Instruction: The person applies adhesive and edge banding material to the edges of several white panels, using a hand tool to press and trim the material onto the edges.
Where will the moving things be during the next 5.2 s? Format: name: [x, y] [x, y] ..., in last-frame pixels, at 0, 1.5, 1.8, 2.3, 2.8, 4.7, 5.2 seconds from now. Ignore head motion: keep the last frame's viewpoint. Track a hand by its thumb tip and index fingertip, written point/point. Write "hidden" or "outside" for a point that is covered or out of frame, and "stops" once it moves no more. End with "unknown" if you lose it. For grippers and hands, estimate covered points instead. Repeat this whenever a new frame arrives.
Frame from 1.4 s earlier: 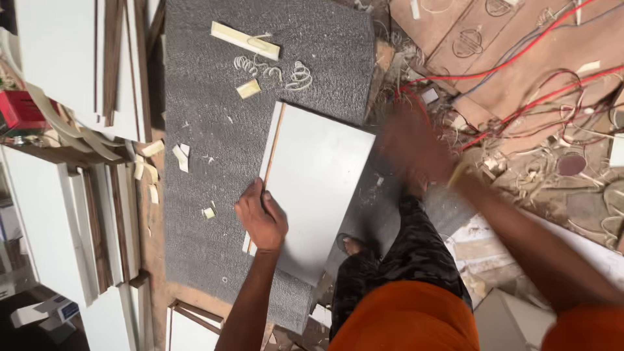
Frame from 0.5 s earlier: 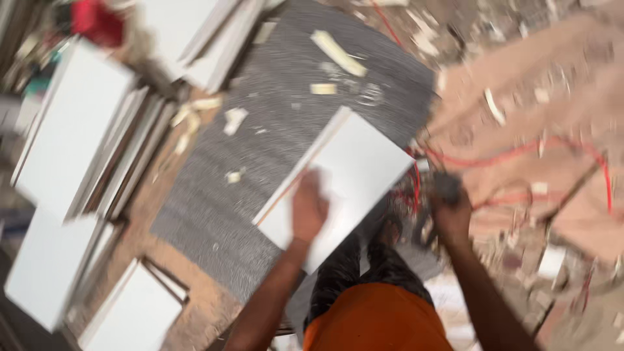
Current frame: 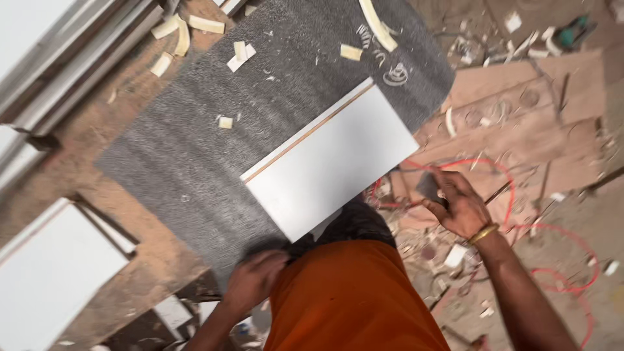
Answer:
white grooved panel: [330, 159] [330, 159] [288, 178] [248, 178] [65, 230] outside outside
slotted metal plane blade: [429, 187] [252, 239] [295, 205] [423, 138] [423, 110] hidden [265, 2]
left hand: [281, 268]/[287, 257] [231, 258]/[269, 232] [289, 217]/[302, 216] [269, 200]/[269, 195] [114, 167]/[114, 147] outside outside/[11, 126]
right hand: [427, 203]/[435, 167] [279, 251]/[248, 237] [300, 219]/[281, 187] [413, 149]/[424, 124] [406, 125]/[422, 102] unknown

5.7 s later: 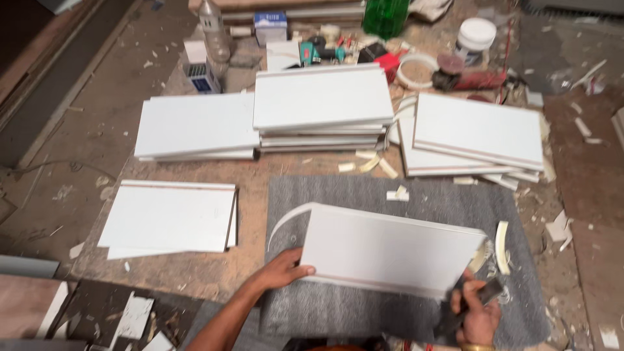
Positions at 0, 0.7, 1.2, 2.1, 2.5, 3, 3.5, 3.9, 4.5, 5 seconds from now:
white grooved panel with edge banding: [390, 252] [375, 311] [456, 342] [392, 311] [379, 310] [401, 299] [506, 312] [573, 313] [545, 304] [582, 290]
slotted metal plane blade: [470, 307] [446, 349] [435, 342] hidden hidden outside [476, 320] [457, 321] [439, 284] [439, 275]
left hand: [313, 267]/[315, 257] outside/[372, 334] [451, 331]/[435, 295] [468, 332]/[429, 308] [463, 329]/[425, 309] [413, 299]/[389, 271] [402, 297]/[390, 279] [401, 288]/[385, 270] [463, 303]/[436, 266] [469, 290]/[436, 264]
right hand: [467, 285]/[470, 284] [442, 331]/[451, 328] [435, 350]/[426, 335] [433, 327]/[428, 331] [433, 324]/[431, 323] [473, 342]/[465, 325] [461, 319]/[463, 300] [451, 317]/[449, 300] [438, 298]/[446, 270] [441, 289]/[446, 263]

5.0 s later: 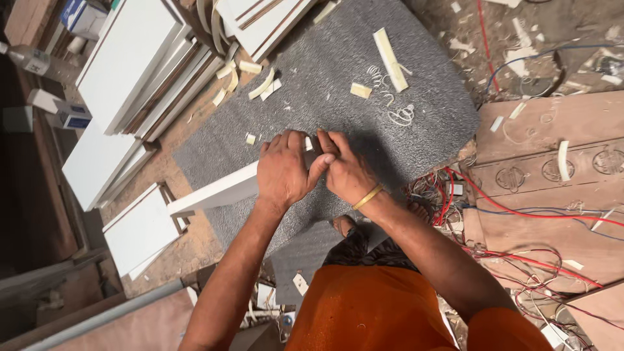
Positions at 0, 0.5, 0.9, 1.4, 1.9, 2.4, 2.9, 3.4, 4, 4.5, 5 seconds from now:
white grooved panel with edge banding: [246, 182] [245, 187] [235, 197] [294, 192] [178, 231] [239, 226] [226, 242] [226, 240] [229, 240] stops
slotted metal plane blade: [319, 148] [323, 146] [321, 150] [397, 188] [392, 255] [355, 209] [334, 209] [341, 208] [326, 212] [318, 200] [324, 194]
left hand: [334, 158]/[304, 140] [328, 150]/[309, 148] [325, 165]/[307, 158] [255, 212]/[258, 207] [154, 257]/[112, 225] [283, 207]/[280, 188] [322, 247]/[297, 216] [322, 244]/[297, 212] [318, 242]/[294, 206] [321, 223]/[293, 201] [319, 213]/[297, 203]
right hand: [329, 162]/[321, 131] [315, 162]/[324, 134] [316, 168]/[321, 140] [378, 186]/[376, 170] [382, 240]/[378, 208] [352, 216]/[351, 189] [327, 220]/[324, 214] [334, 222]/[328, 219] [328, 221]/[318, 194] [326, 214]/[316, 185] [323, 214]/[318, 191]

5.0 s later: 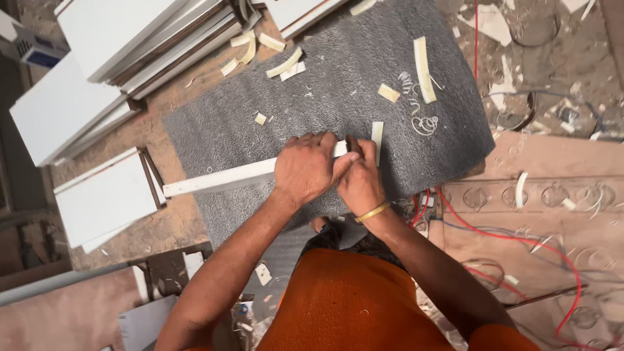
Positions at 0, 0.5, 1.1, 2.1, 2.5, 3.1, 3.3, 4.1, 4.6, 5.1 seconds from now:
white grooved panel with edge banding: [255, 173] [255, 173] [253, 157] [282, 141] [257, 205] [266, 245] [282, 250] [308, 210] [302, 218] [302, 218]
slotted metal plane blade: [351, 146] [355, 155] hidden [367, 186] [482, 138] [308, 194] [227, 132] [486, 198] [331, 194] [325, 182]
pale edge-banding offcut: [376, 139] [376, 139] [376, 139] [401, 131] [411, 128] [302, 170] [302, 170] hidden hidden hidden
bunch of edge-banding scraps: [249, 50] [249, 50] [249, 50] [249, 50] [249, 50] [249, 50] [249, 50] [249, 50] [224, 28] [249, 28]
left hand: [356, 157]/[328, 148] [353, 167]/[325, 152] [355, 178]/[326, 153] [359, 161]/[353, 143] [223, 235]/[242, 214] [265, 278]/[279, 260] [272, 284]/[283, 273] [308, 242]/[325, 226] [262, 55]/[250, 30] [269, 48]/[265, 40]
right hand: [344, 168]/[346, 141] [352, 173]/[352, 147] [350, 178]/[358, 154] [354, 156]/[362, 140] [460, 135]/[503, 125] [300, 176]/[312, 164] [230, 146]/[238, 140] [442, 190]/[469, 174] [337, 173]/[347, 166] [331, 165]/[342, 158]

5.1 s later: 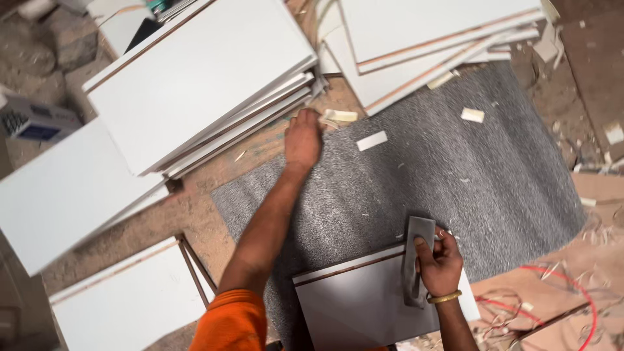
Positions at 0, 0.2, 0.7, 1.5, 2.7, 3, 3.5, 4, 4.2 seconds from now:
white grooved panel with edge banding: [380, 297] [380, 297] [380, 297] [380, 297] [380, 297] [380, 297] [436, 211] [417, 223] [418, 223]
slotted metal plane blade: [417, 259] [415, 257] [425, 268] [415, 257] [450, 256] [458, 252] [459, 277] [474, 280] [413, 324]
bunch of edge-banding scraps: [317, 117] [320, 116] [334, 133] hidden hidden hidden hidden hidden hidden
left hand: [323, 126]/[316, 118] [322, 120]/[319, 111] [318, 125]/[308, 124] [290, 142]/[300, 133] [521, 97]/[537, 84] outside [404, 191]/[407, 171] [389, 204]/[393, 194] [411, 213]/[410, 185]
right hand: [419, 240]/[428, 228] [416, 240]/[425, 227] [424, 246]/[440, 233] [419, 241]/[434, 229] [455, 238]/[474, 225] [453, 232]/[470, 216] [451, 270]/[453, 263] [473, 279]/[468, 270] [433, 314]/[431, 309]

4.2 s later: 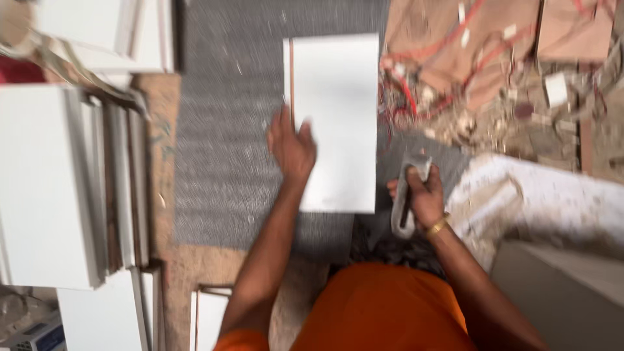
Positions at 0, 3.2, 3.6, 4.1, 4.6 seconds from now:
white grooved panel with edge banding: [333, 122] hidden [338, 150] [337, 145] [331, 151]
slotted metal plane blade: [409, 193] [371, 210] [372, 202] [370, 133] [368, 108]
right hand: [412, 170]/[410, 169] [378, 197]/[390, 189] [380, 183]/[388, 179] [381, 108]/[391, 99] [375, 86]/[379, 86]

